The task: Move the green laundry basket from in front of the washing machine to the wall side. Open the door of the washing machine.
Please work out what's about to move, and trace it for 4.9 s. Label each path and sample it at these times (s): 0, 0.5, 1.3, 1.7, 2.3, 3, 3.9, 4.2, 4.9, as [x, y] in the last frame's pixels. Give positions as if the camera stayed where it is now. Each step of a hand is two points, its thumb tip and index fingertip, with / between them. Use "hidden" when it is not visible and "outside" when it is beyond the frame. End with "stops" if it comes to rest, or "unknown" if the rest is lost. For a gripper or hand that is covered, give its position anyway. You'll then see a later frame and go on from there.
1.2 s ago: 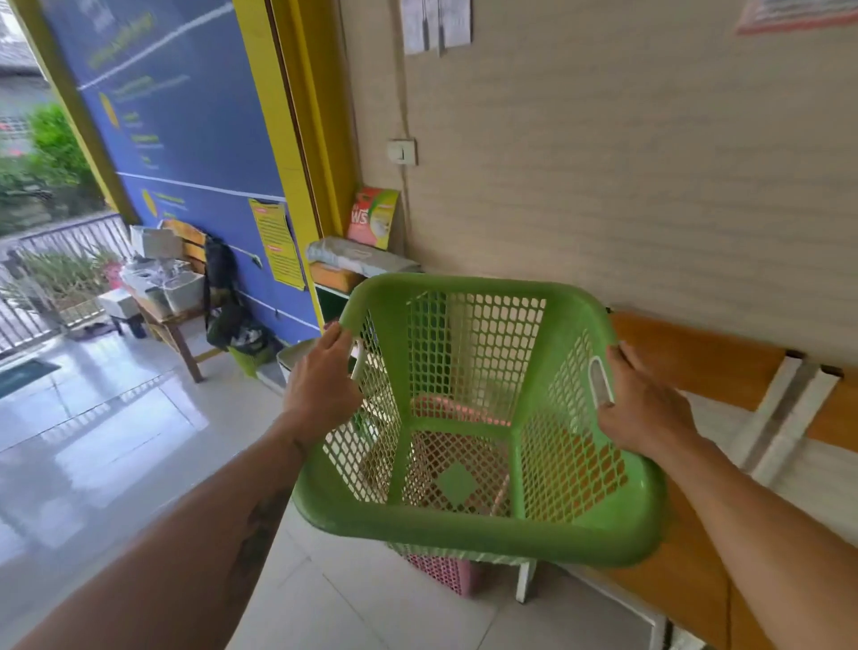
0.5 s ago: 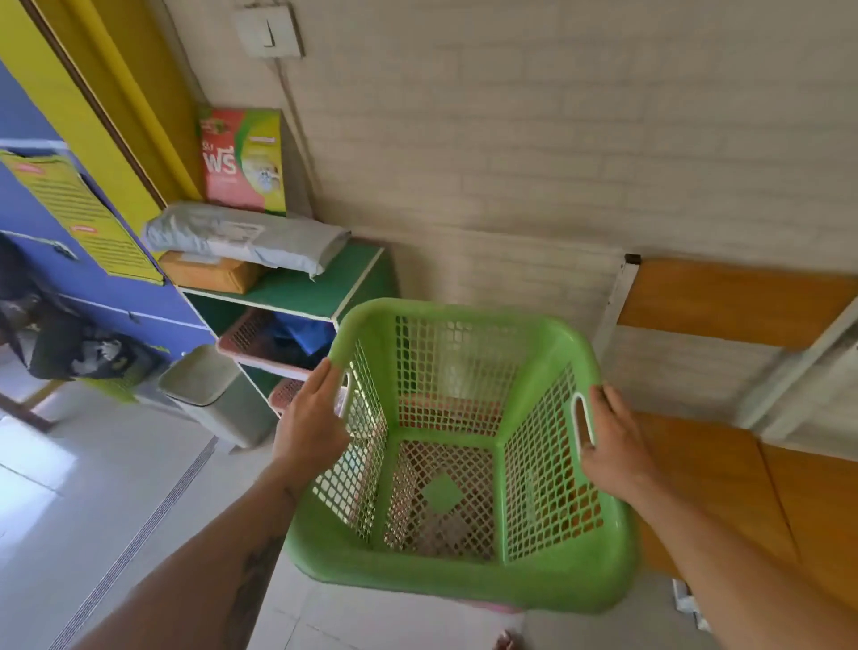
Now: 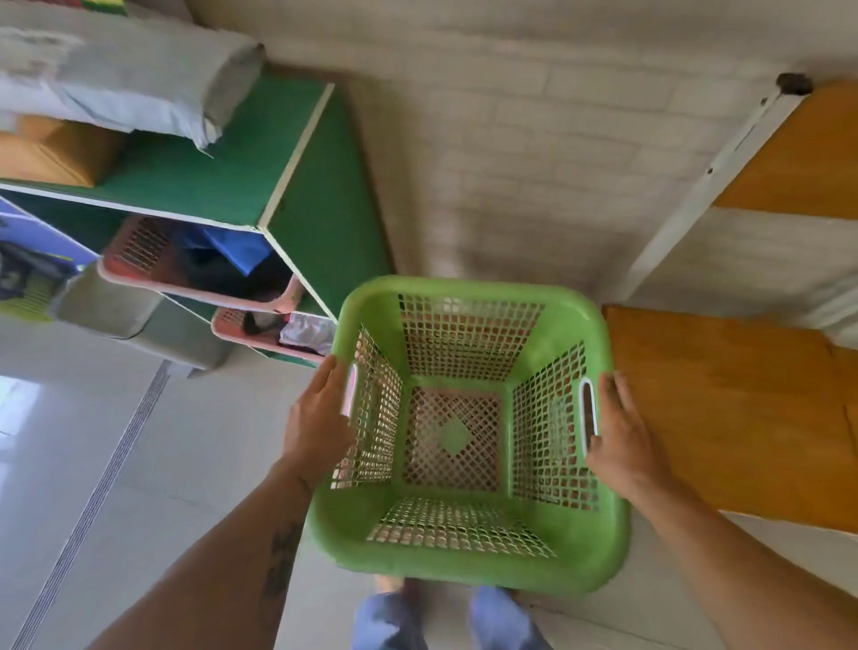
green plastic laundry basket: [466, 429] [455, 429] [613, 528] hidden hidden hidden hidden hidden hidden
left hand: [333, 426]/[346, 360] [357, 422]/[360, 387] outside unknown
right hand: [594, 449]/[604, 372] [565, 455]/[580, 389] outside unknown

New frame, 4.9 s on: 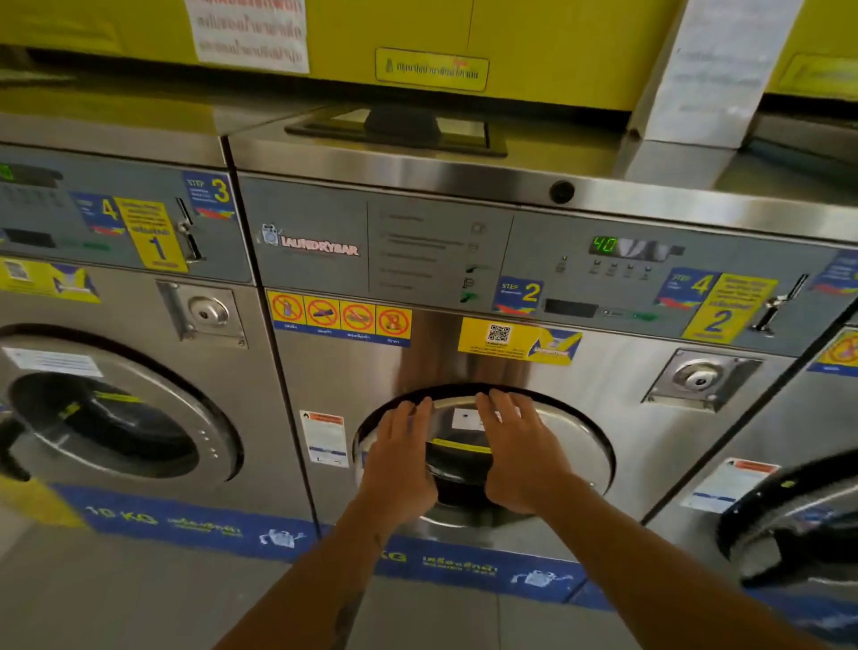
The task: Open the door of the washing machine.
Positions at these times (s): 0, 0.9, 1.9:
round washing machine door: [476, 462] [581, 641] [703, 614]
left hand: [427, 472]/[426, 395] [545, 546]/[580, 529] [768, 627]/[787, 529]
right hand: [488, 476]/[482, 391] outside/[642, 583] outside

